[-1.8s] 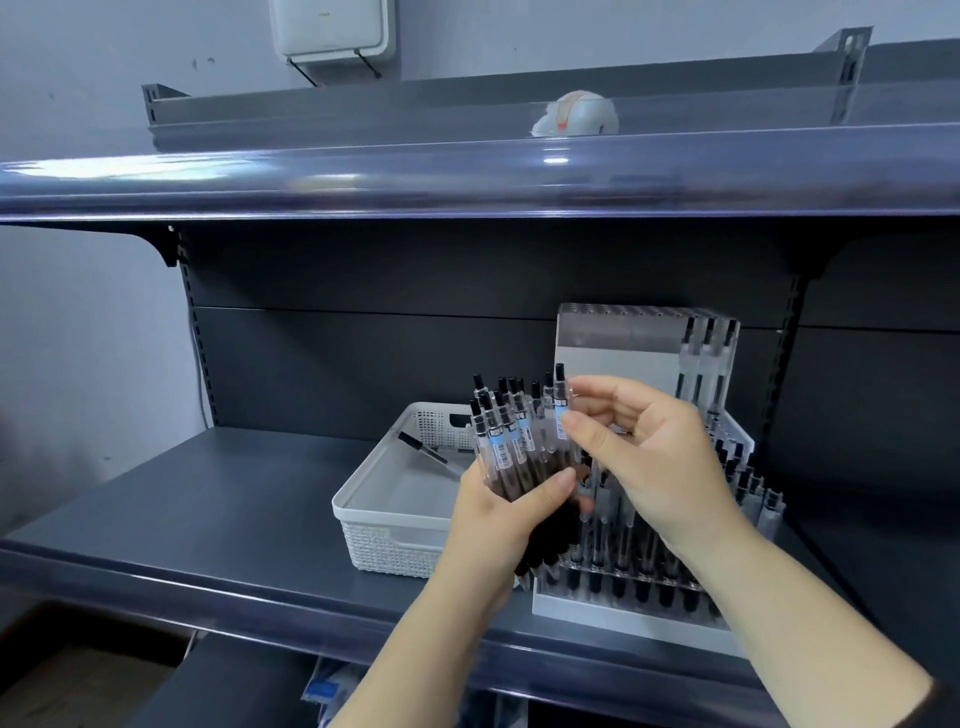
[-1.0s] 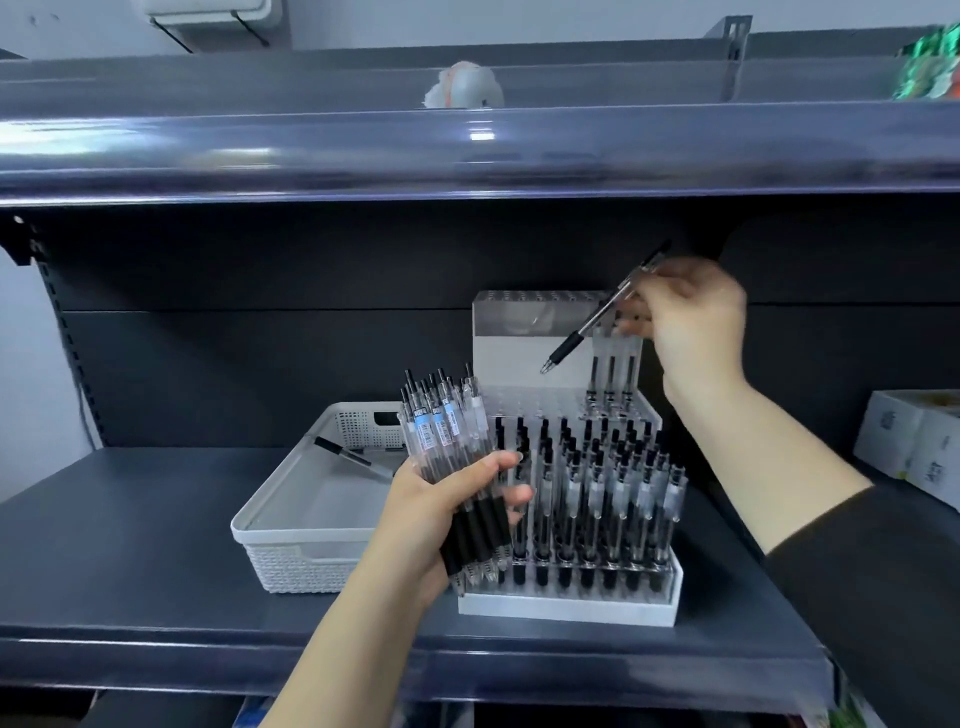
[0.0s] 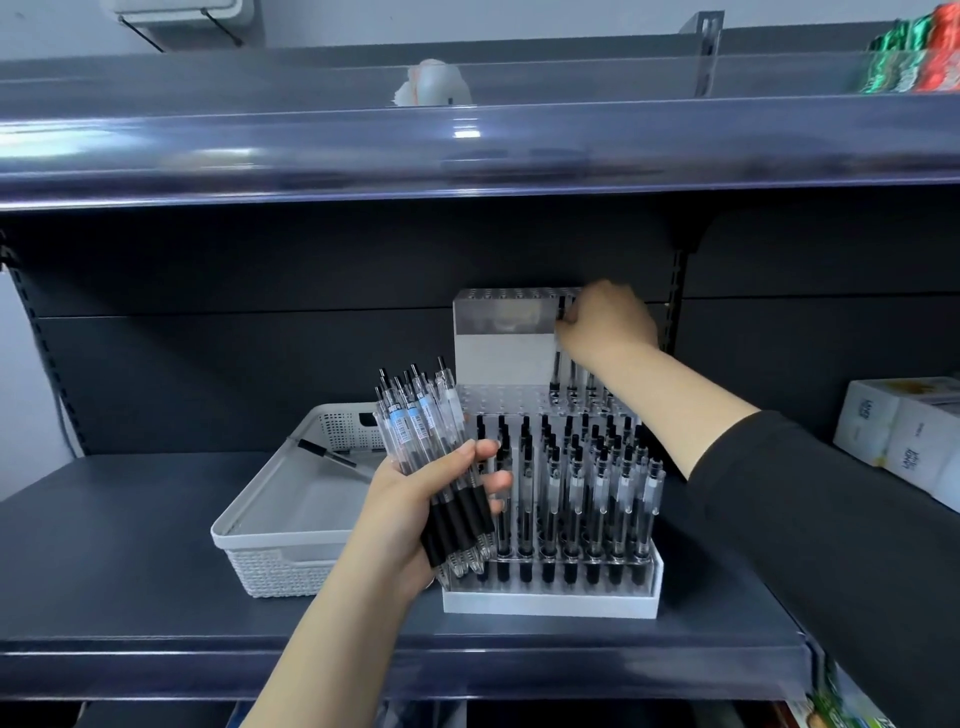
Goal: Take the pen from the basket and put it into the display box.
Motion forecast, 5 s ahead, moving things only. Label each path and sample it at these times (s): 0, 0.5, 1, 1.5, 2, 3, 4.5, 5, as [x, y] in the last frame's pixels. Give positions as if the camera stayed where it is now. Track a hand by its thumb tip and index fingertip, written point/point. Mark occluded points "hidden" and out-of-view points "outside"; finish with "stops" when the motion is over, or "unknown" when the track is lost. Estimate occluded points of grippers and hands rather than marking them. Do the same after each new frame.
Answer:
bunch of clear black-grip pens: [437, 473] [441, 473] [441, 469] [463, 465] [461, 468] [427, 459] [449, 459] [461, 463]
clear black-grip pen: hidden hidden hidden [489, 447] [509, 438] [554, 328] hidden [525, 348]
left hand: [484, 457]/[495, 452] [487, 453]/[498, 447] [489, 449]/[499, 447] [513, 439]/[520, 428] [512, 444]/[515, 420] [476, 436]/[473, 415] [499, 429]/[491, 411] [516, 432]/[518, 411]
right hand: [574, 319]/[581, 334] [582, 330]/[564, 324] [552, 322]/[578, 340] [457, 385]/[474, 381] [496, 383]/[508, 421] [559, 293]/[563, 310] [459, 343]/[476, 360] [453, 391]/[475, 405]

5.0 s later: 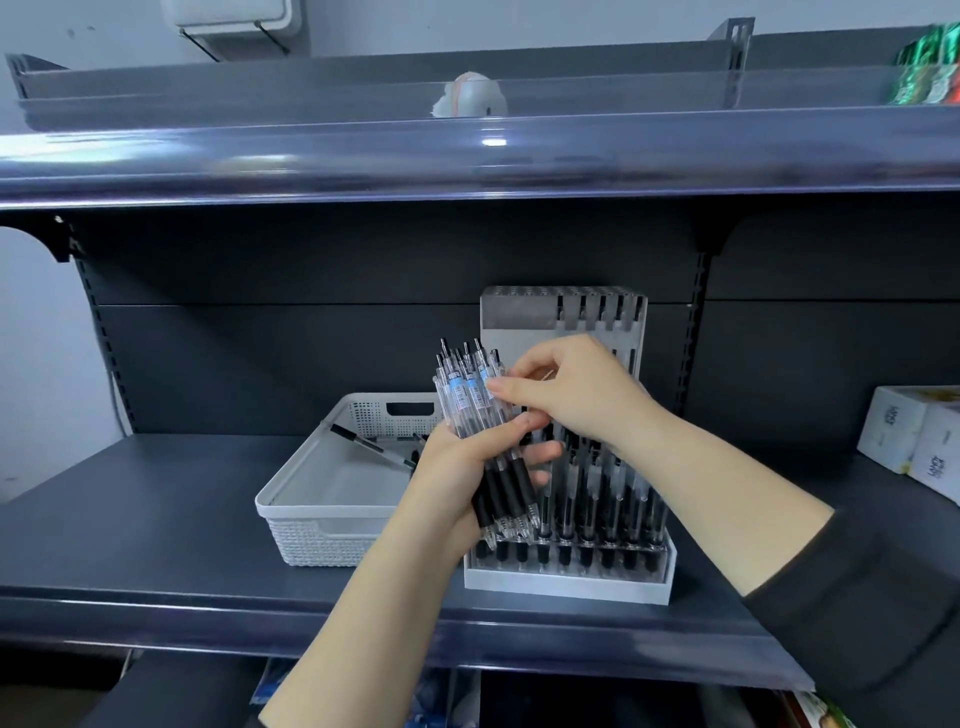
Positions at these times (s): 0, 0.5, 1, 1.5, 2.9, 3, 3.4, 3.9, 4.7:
bunch of clear black-grip pens: [486, 444] [487, 452] [464, 442] [438, 444] [428, 440] [429, 439] [452, 435] [469, 440] [428, 439]
clear black-grip pen: [510, 428] [500, 433] [498, 422] [544, 307] [526, 345] stops
clear black-grip pen: hidden hidden hidden hidden hidden hidden hidden [494, 427] [543, 319]
left hand: [539, 418]/[540, 399] [543, 428]/[538, 420] [512, 412]/[526, 410] [481, 413]/[489, 422] [471, 410]/[471, 410] [472, 410]/[473, 411] [498, 407]/[498, 404] [515, 408]/[522, 398] [476, 416]/[462, 406]
right hand: [480, 378]/[500, 392] [494, 388]/[518, 412] [495, 376]/[504, 373] [556, 272]/[568, 286] [543, 330]/[558, 339] [537, 336]/[553, 348] [461, 336]/[476, 353] [476, 371]/[483, 389] [552, 285]/[554, 302]

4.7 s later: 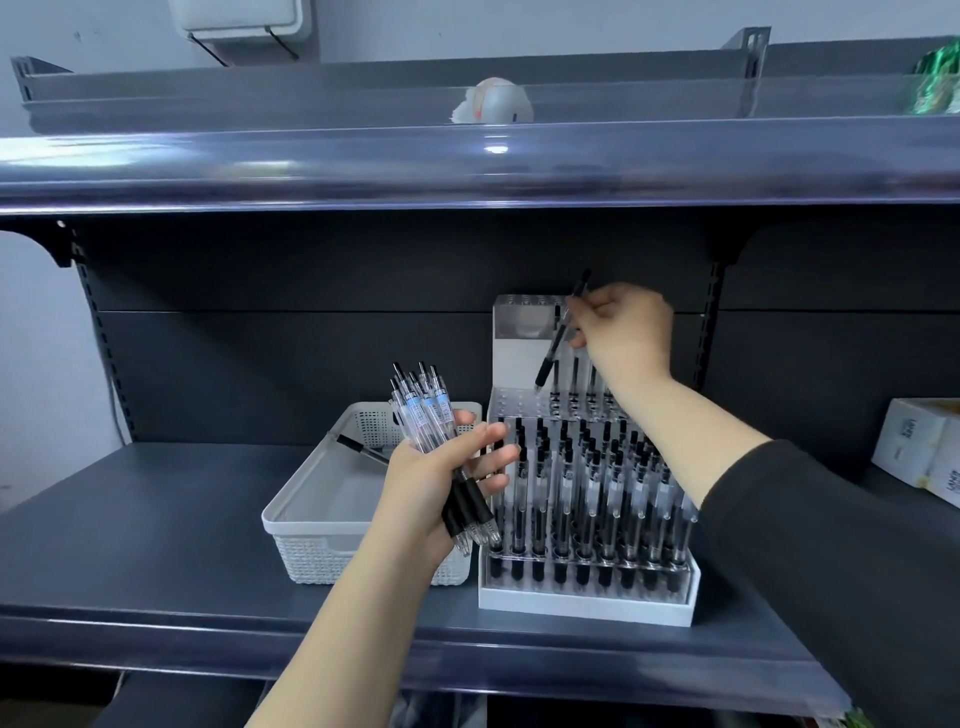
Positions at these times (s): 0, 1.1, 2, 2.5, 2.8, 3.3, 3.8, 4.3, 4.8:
bunch of clear black-grip pens: [444, 453] [427, 451] [469, 449] [493, 474] [481, 471] [445, 459] [423, 468] [420, 471] [414, 468]
clear black-grip pen: [562, 330] [538, 359] [545, 354] stops
clear black-grip pen: hidden hidden hidden [519, 463] [520, 456] [521, 397] [541, 333] [526, 360] [520, 356]
left hand: [494, 430]/[480, 419] [478, 422]/[462, 412] [525, 425]/[513, 410] [551, 453]/[557, 435] [542, 443]/[545, 424] [499, 432]/[494, 423] [474, 443]/[468, 433] [467, 442]/[463, 433] [462, 443]/[458, 431]
right hand: [570, 294]/[572, 312] [561, 329]/[556, 338] [502, 361]/[506, 374] [494, 409]/[500, 418] [503, 402]/[513, 408] [528, 339]/[531, 365] [547, 300]/[549, 317] [529, 330]/[541, 353] [539, 329]/[539, 333]

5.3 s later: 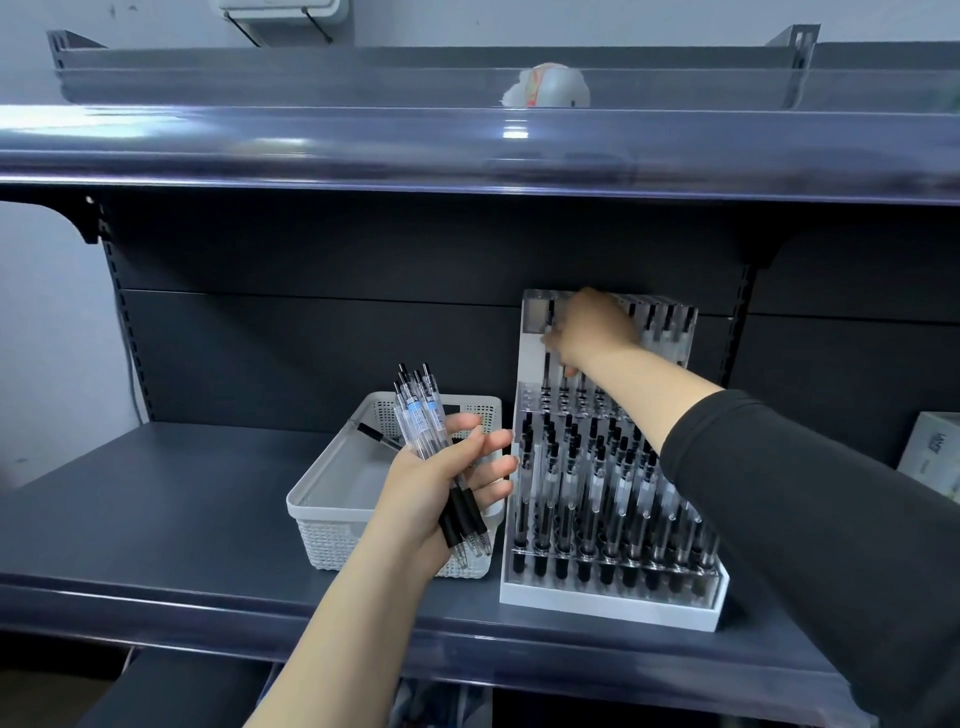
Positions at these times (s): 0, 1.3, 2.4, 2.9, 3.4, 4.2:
bunch of clear black-grip pens: [439, 456] [504, 470] [459, 473] [450, 467] [447, 469] [442, 464]
clear black-grip pen: hidden [533, 467] [576, 323] [548, 335] [534, 355] [531, 351]
left hand: [485, 432]/[482, 422] [560, 434]/[574, 439] [514, 456]/[512, 443] [502, 449]/[500, 439] [496, 454]/[497, 441] [492, 450]/[489, 436]
right hand: [549, 330]/[562, 341] [521, 408]/[531, 423] [598, 300]/[602, 297] [558, 310]/[555, 322] [560, 326]/[560, 337] [551, 327]/[550, 344]

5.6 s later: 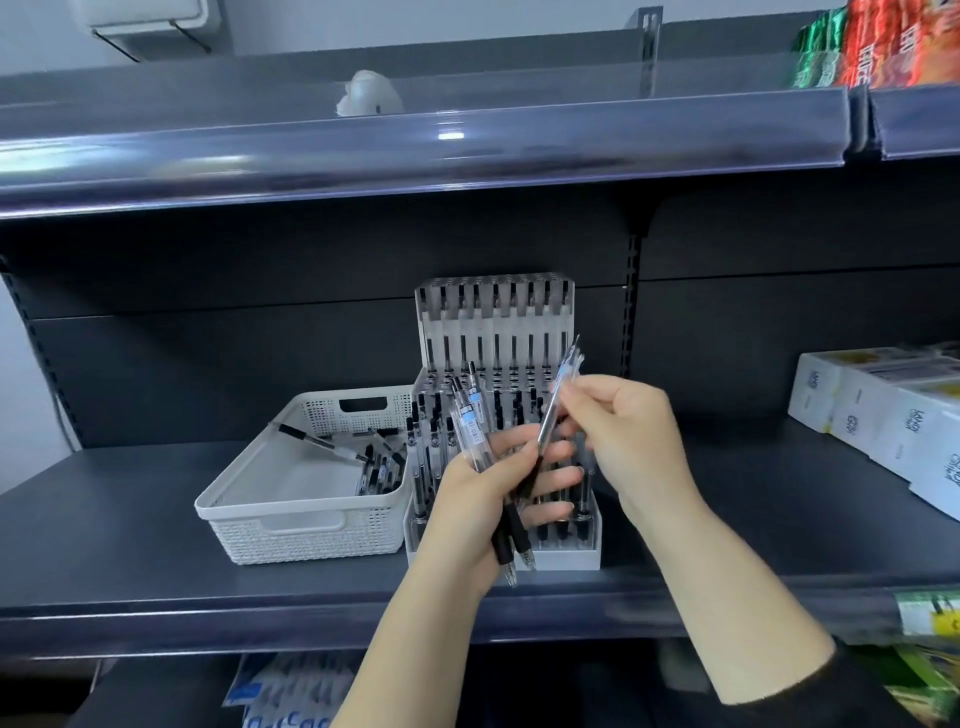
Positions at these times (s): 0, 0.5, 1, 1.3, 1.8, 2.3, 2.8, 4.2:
bunch of clear black-grip pens: [486, 473] [483, 473] [478, 472] [472, 471] [473, 474] [476, 478] [464, 486] [450, 483]
clear black-grip pen: [549, 420] [609, 310] [575, 333] [567, 344] [564, 354] [556, 349] hidden hidden
clear black-grip pen: hidden hidden hidden hidden hidden [483, 445] [507, 401] [548, 338]
left hand: [539, 444]/[553, 429] [532, 449]/[542, 437] [527, 451]/[538, 436] [521, 451]/[531, 438] [522, 452]/[530, 438] [532, 452]/[545, 442] [519, 453]/[536, 437] [501, 451]/[512, 436]
right hand: [563, 378]/[547, 413] [619, 295]/[610, 296] [579, 312]/[577, 336] [574, 311]/[575, 341] [568, 336]/[585, 362] [473, 402]/[475, 396] [510, 360]/[504, 378] [548, 308]/[567, 329]

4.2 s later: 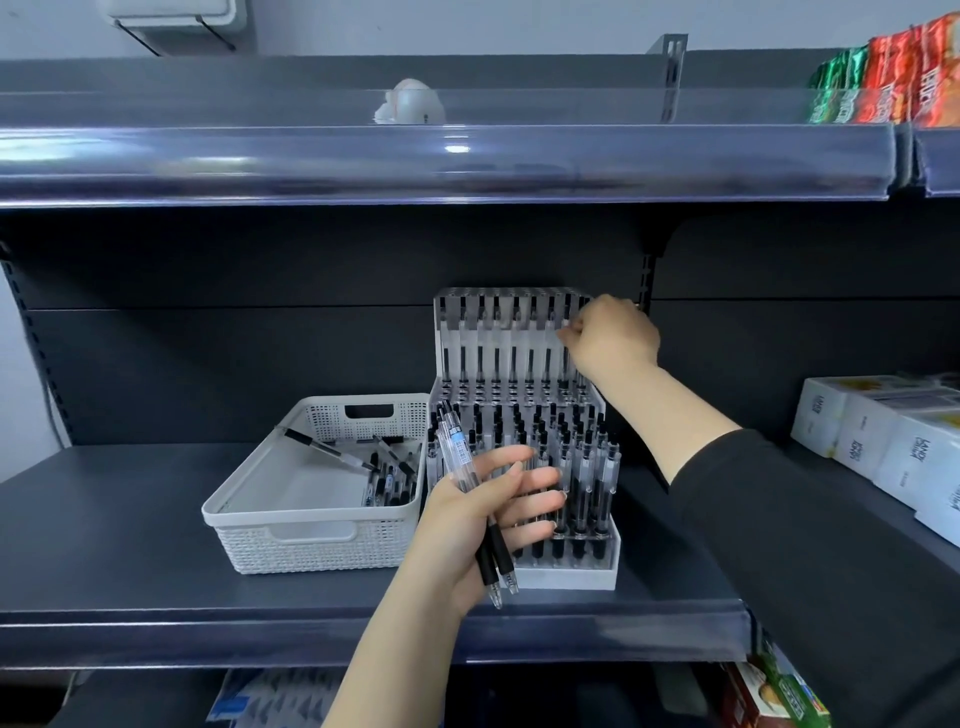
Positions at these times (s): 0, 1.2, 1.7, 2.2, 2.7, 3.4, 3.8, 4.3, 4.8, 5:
clear black-grip pen: hidden [497, 492] [515, 443] [580, 333] [573, 335] [553, 350] [550, 358] hidden hidden hidden
clear black-grip pen: hidden hidden [464, 503] [450, 506] [447, 510] [445, 506] [440, 507] [456, 502] [474, 493] [491, 436]
left hand: [528, 467]/[539, 452] [554, 467]/[563, 461] [514, 449]/[533, 445] [492, 452]/[512, 446] [487, 458]/[510, 458] [487, 459]/[505, 455] [482, 459]/[500, 454] [500, 455]/[518, 453] [528, 457]/[539, 456] [503, 437]/[528, 442]
right hand: [569, 323]/[589, 345] [456, 453]/[482, 448] [504, 395]/[506, 407] [597, 308]/[590, 308] [576, 318]/[580, 314] [571, 334]/[572, 346] [573, 337]/[568, 347] [485, 323]/[497, 346] [427, 444]/[451, 430] [473, 384]/[480, 372]

